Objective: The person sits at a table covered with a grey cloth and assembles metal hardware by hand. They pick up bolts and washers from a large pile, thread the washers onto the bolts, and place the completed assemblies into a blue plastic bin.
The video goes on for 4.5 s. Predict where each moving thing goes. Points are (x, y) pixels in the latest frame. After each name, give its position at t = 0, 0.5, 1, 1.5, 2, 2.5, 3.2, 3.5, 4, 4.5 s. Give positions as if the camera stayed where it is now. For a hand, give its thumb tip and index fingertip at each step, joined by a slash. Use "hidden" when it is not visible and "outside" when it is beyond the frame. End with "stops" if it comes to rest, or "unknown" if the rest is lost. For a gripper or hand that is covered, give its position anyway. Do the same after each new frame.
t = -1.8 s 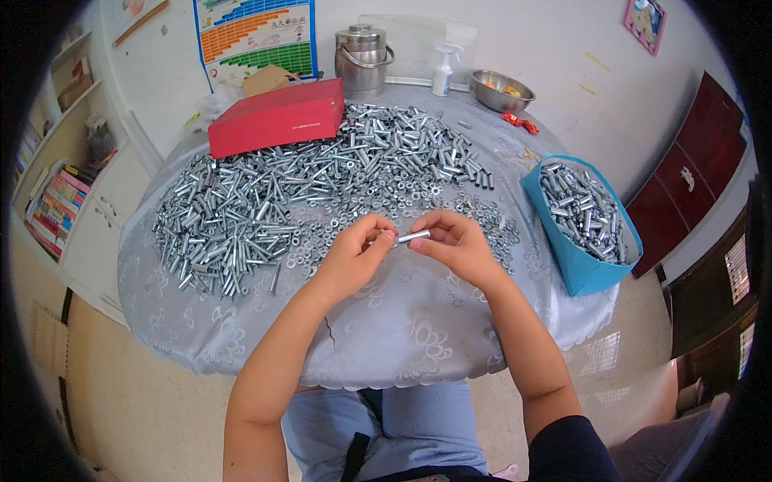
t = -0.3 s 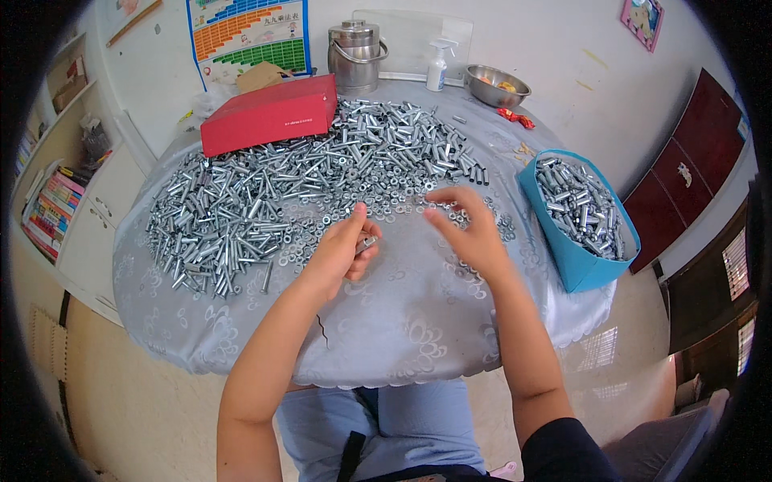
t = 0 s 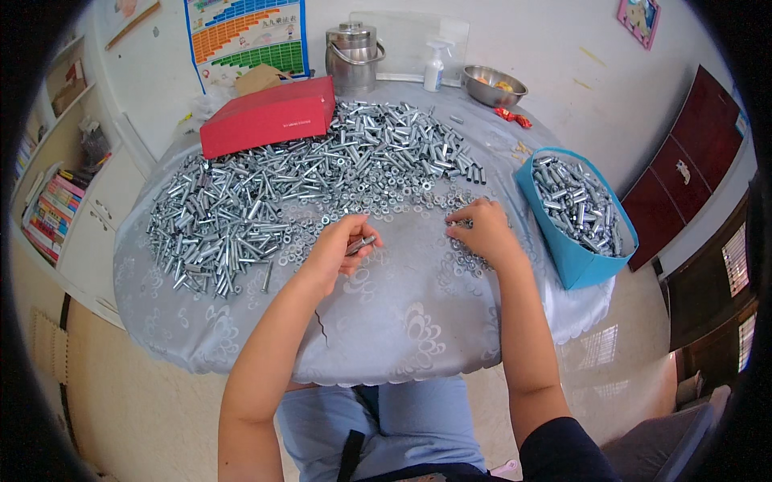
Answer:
steel bolt with sleeve: (359, 245) (359, 244) (359, 243) (363, 245) (377, 220) (365, 224) (385, 247) (382, 252) stops
flat steel washer: hidden hidden hidden hidden hidden hidden (404, 239) (396, 241) (391, 243) (388, 248)
left hand: (363, 216)/(373, 244) (367, 231)/(370, 241) (362, 233)/(369, 233) (370, 233)/(377, 235) (381, 225)/(387, 219) (361, 216)/(371, 209) (394, 238)/(400, 242) (387, 242)/(397, 242) (381, 237)/(392, 253) (382, 232)/(393, 253)
right hand: (455, 231)/(454, 220) (450, 236)/(451, 223) (450, 233)/(451, 227) (450, 233)/(451, 229) (456, 230)/(453, 221) (458, 230)/(458, 222) (411, 235)/(410, 232) (403, 239)/(404, 236) (396, 246)/(401, 240) (397, 243)/(397, 238)

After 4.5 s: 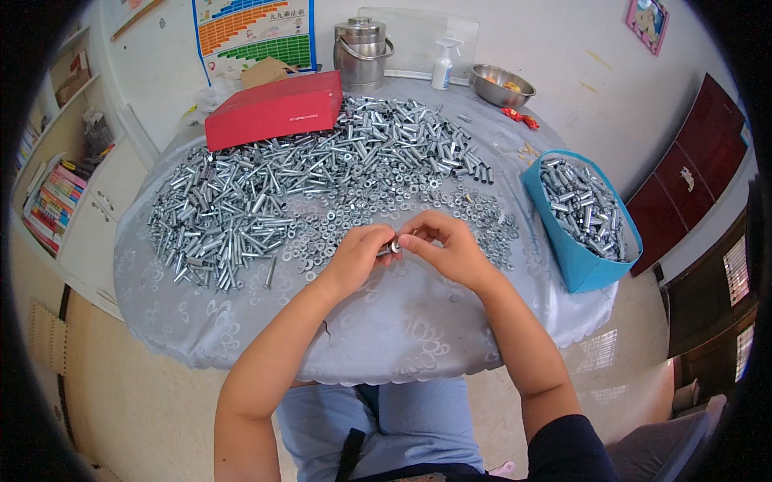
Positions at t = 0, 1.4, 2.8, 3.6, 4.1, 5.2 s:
steel bolt with sleeve: (386, 249) (387, 237) (371, 233) (368, 233) (373, 236) (381, 241)
left hand: (388, 229)/(400, 250) (394, 243)/(399, 233) (375, 217)/(382, 233) (371, 218)/(378, 234) (377, 222)/(383, 237) (390, 229)/(388, 246)
right hand: (404, 241)/(403, 236) (407, 241)/(403, 232) (478, 203)/(480, 196) (466, 228)/(467, 222) (461, 223)/(464, 216) (406, 238)/(406, 227)

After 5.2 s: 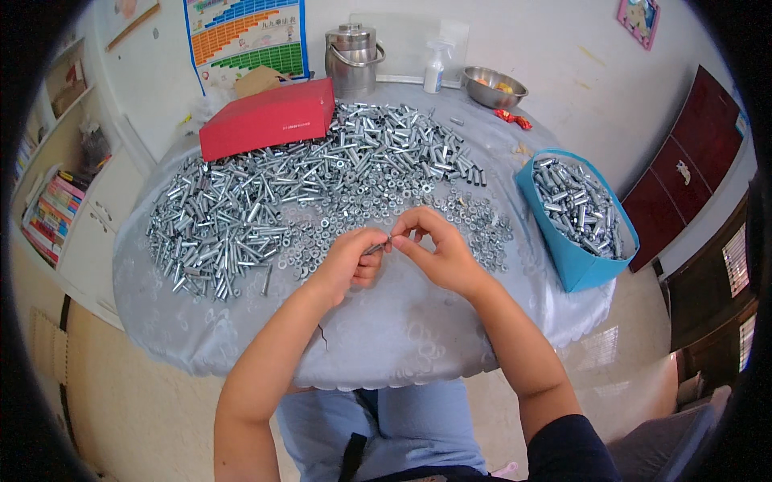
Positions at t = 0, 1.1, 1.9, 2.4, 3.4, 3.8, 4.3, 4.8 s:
steel bolt with sleeve: (375, 247) (378, 252) (378, 250) (378, 251) (378, 252) (382, 255) stops
small steel nut: hidden hidden (419, 226) (393, 240) hidden hidden (396, 259) (397, 257)
right hand: (399, 243)/(399, 233) (458, 218)/(459, 208) (422, 236)/(422, 222) (399, 249)/(396, 236) (394, 250)/(406, 270) (392, 261)/(408, 268) (396, 257)/(407, 268) (393, 263)/(399, 272)

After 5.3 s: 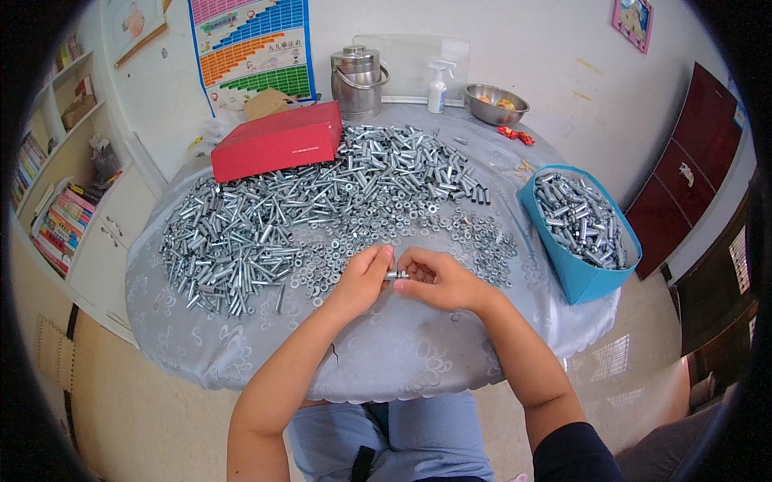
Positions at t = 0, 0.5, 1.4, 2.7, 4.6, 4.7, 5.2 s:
steel bolt with sleeve: (393, 275) (392, 277) (396, 279) (428, 225) hidden hidden hidden
left hand: (388, 247)/(391, 271) (388, 249)/(391, 271) (392, 251)/(392, 274) (379, 239)/(387, 254) (296, 236)/(293, 229) stops
right hand: (398, 279)/(406, 285) (399, 287)/(405, 286) (398, 284)/(402, 286) (450, 219)/(452, 243) (485, 207)/(486, 201) (489, 209)/(490, 203) (497, 209)/(493, 205)

